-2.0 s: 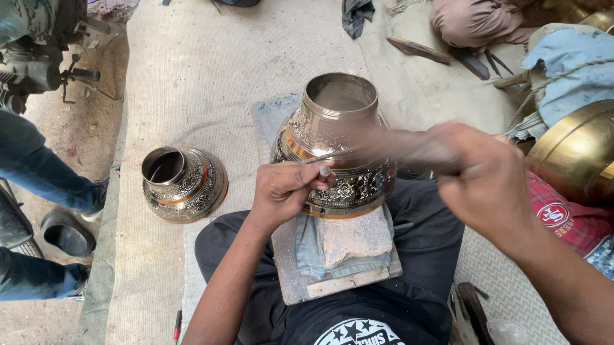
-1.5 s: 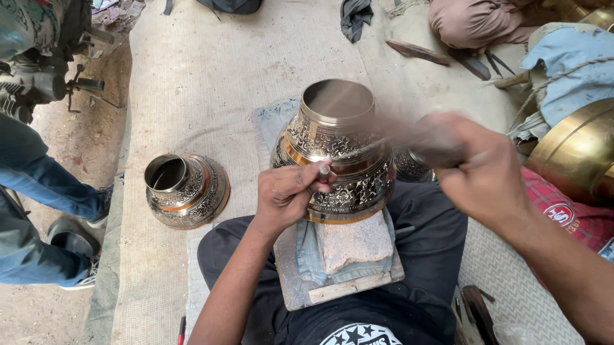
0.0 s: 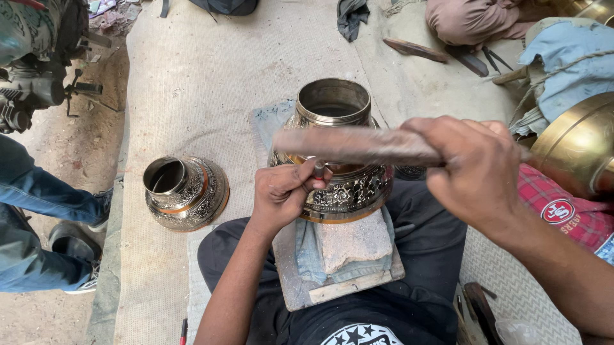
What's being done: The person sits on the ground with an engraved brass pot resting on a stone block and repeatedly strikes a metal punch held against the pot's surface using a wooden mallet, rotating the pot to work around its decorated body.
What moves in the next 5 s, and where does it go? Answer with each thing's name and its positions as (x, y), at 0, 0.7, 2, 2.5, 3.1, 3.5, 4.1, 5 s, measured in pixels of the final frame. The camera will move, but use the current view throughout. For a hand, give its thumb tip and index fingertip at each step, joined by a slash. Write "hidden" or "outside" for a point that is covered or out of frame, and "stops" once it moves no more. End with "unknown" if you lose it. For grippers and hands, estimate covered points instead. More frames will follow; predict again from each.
wooden mallet stick: (393, 147) (413, 93) (367, 126) (377, 127) (435, 169) (410, 129) (413, 78) (390, 138)
small metal punch with red band: (319, 171) (312, 164) (305, 164) (300, 162) (321, 158) (326, 162) stops
left hand: (307, 177)/(324, 158) (314, 169)/(313, 144) (310, 171)/(306, 145) (304, 168)/(303, 148) (329, 172)/(321, 139) (323, 173)/(327, 143) (320, 173)/(319, 145) (321, 172)/(322, 144)
right hand: (434, 158)/(407, 128) (447, 107)/(432, 75) (418, 125)/(388, 116) (415, 135)/(379, 107) (406, 196)/(418, 180) (425, 162)/(435, 132) (415, 130)/(418, 106) (424, 139)/(403, 129)

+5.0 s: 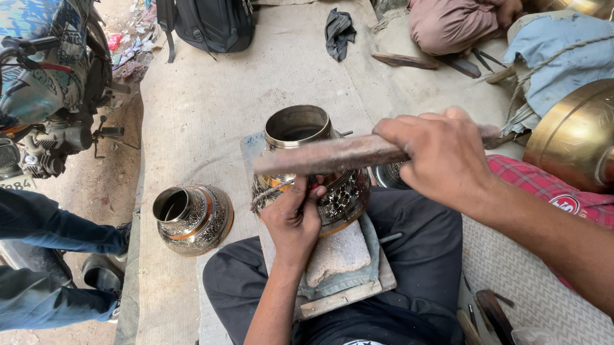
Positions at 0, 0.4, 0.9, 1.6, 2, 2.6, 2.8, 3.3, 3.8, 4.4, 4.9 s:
wooden mallet stick: (372, 149) (351, 147) (355, 153) (377, 177) (414, 167) (386, 172) (387, 173) (401, 145) (381, 176) (376, 176) (393, 170)
small metal punch with red band: (313, 182) (314, 176) (309, 182) (323, 190) (332, 195) (328, 191) (326, 190) (323, 187) hidden hidden (340, 188)
left hand: (312, 188)/(307, 162) (314, 188)/(311, 160) (311, 188)/(310, 165) (320, 201)/(329, 190) (312, 207)/(334, 182) (310, 200)/(325, 185) (314, 199)/(324, 181) (307, 202)/(324, 174) (310, 198)/(327, 181) (317, 199)/(331, 187) (327, 202)/(343, 177)
right hand: (405, 148)/(383, 140) (403, 155)/(374, 140) (403, 165)/(374, 140) (417, 182)/(392, 157) (406, 176)/(403, 159) (415, 174)/(401, 158) (419, 179)/(403, 159) (403, 179)/(406, 158) (419, 182)/(403, 165) (411, 181)/(395, 162) (435, 203)/(418, 170)

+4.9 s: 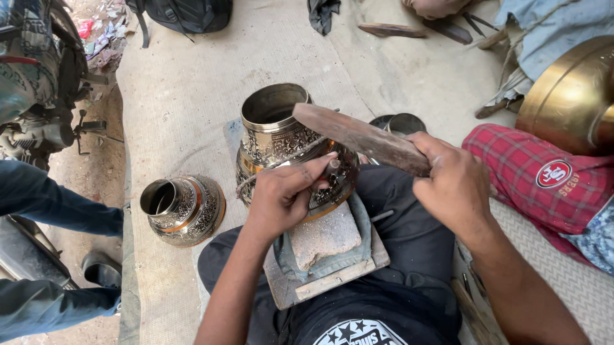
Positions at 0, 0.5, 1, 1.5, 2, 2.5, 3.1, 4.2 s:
wooden mallet stick: (384, 147) (386, 175) (380, 177) (403, 167) (377, 180) (410, 167) (406, 182) (377, 186)
small metal punch with red band: (330, 169) (334, 184) (332, 182) (329, 180) (331, 179) (333, 178) (338, 195) (336, 186)
left hand: (317, 184)/(332, 157) (302, 195)/(339, 173) (318, 193)/(330, 180) (316, 193)/(327, 173) (307, 191)/(326, 180) (300, 191)/(332, 167) (297, 203)/(343, 184) (301, 197)/(337, 178)
right hand: (428, 177)/(409, 144) (401, 180)/(403, 165) (417, 187)/(407, 166) (397, 184)/(404, 157) (406, 194)/(400, 171) (396, 191)/(404, 171) (399, 206)/(415, 187) (395, 204)/(395, 189)

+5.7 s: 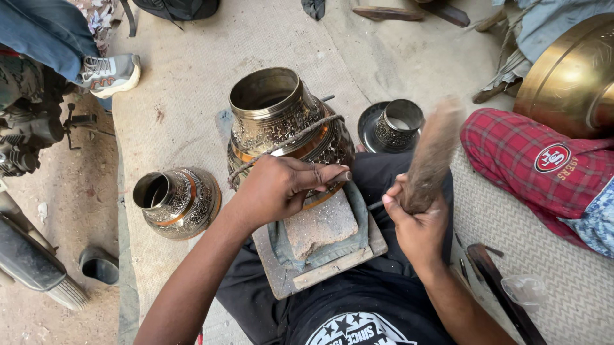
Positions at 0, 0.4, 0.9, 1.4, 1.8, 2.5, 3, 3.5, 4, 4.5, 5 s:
wooden mallet stick: (429, 168) (407, 166) (465, 140) (448, 143) (397, 245) (397, 245) (397, 245) (397, 245) (382, 225) (446, 174) (430, 138)
small metal punch with red band: (341, 177) (338, 176) (241, 151) (200, 137) (222, 188) (224, 175) (223, 160) (204, 197) (244, 176) (307, 157) (313, 156)
thin rope loop: (286, 143) (286, 143) (286, 143) (286, 143) (286, 143) (258, 158) (263, 144) (281, 130) stops
left hand: (301, 188)/(339, 170) (301, 189)/(341, 166) (255, 166)/(244, 134) (212, 147)/(201, 123) (240, 186)/(231, 182) (236, 166)/(227, 169) (232, 151)/(223, 154) (210, 181)/(203, 184) (256, 189)/(243, 162) (305, 174)/(308, 142) (290, 180)/(316, 144)
right hand: (389, 196)/(403, 178) (397, 189)/(407, 172) (410, 192)/(425, 168) (420, 173)/(432, 154) (380, 140)/(391, 109) (238, 125)/(280, 72) (263, 130)/(269, 76) outside (367, 237)/(373, 198) (407, 217)/(427, 186) (389, 169)/(405, 146)

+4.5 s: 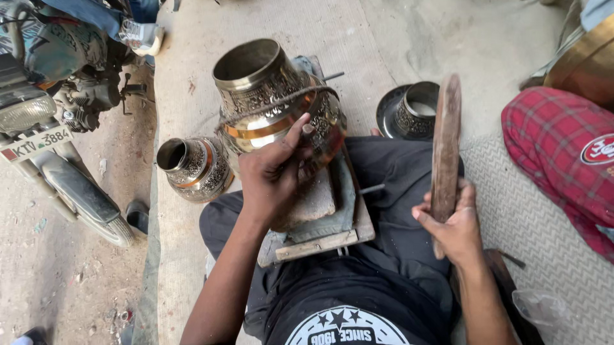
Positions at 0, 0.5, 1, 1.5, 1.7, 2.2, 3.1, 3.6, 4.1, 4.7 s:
wooden mallet stick: (445, 165) (400, 118) (410, 128) (367, 131) (360, 130) (359, 151) (348, 135) (347, 142) (334, 142) (319, 150)
small metal punch with red band: (305, 134) (311, 134) (315, 140) (318, 145) (317, 143) (324, 145) (336, 147) (331, 145) (337, 142) (329, 156)
left hand: (304, 152)/(306, 119) (289, 156)/(313, 121) (289, 157)/(315, 132) (292, 160)/(315, 131) (297, 159)/(316, 131) (302, 163)/(323, 131) (312, 162)/(326, 137) (313, 162)/(324, 137) (311, 160)/(327, 131) (304, 172)/(318, 149)
right hand: (414, 209)/(442, 179) (393, 155)/(413, 132) (417, 149)/(411, 126) (412, 149)/(414, 132) (412, 150)/(416, 134) (433, 153)/(427, 135) (426, 152)/(428, 129) (436, 148)/(425, 124) (426, 142)/(425, 121) (422, 150)/(412, 122)

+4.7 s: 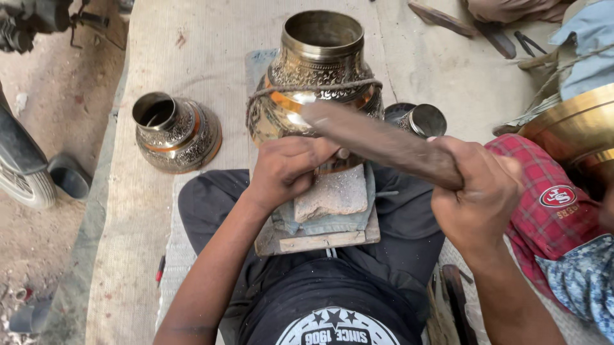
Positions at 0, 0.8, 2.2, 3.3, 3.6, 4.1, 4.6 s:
wooden mallet stick: (398, 150) (365, 158) (372, 157) (359, 152) (358, 136) (369, 152) (342, 144)
small metal punch with red band: (341, 154) hidden hidden hidden (284, 154) (280, 155) (277, 156)
left hand: (308, 165)/(335, 146) (283, 160)/(298, 149) (277, 151)/(294, 149) (281, 156)/(291, 151) stops
right hand: (437, 169)/(441, 141) (403, 172)/(391, 143) (401, 159)/(390, 136) (395, 155)/(383, 130) (400, 151)/(385, 128) (410, 159)/(390, 126) (394, 154)/(383, 125)

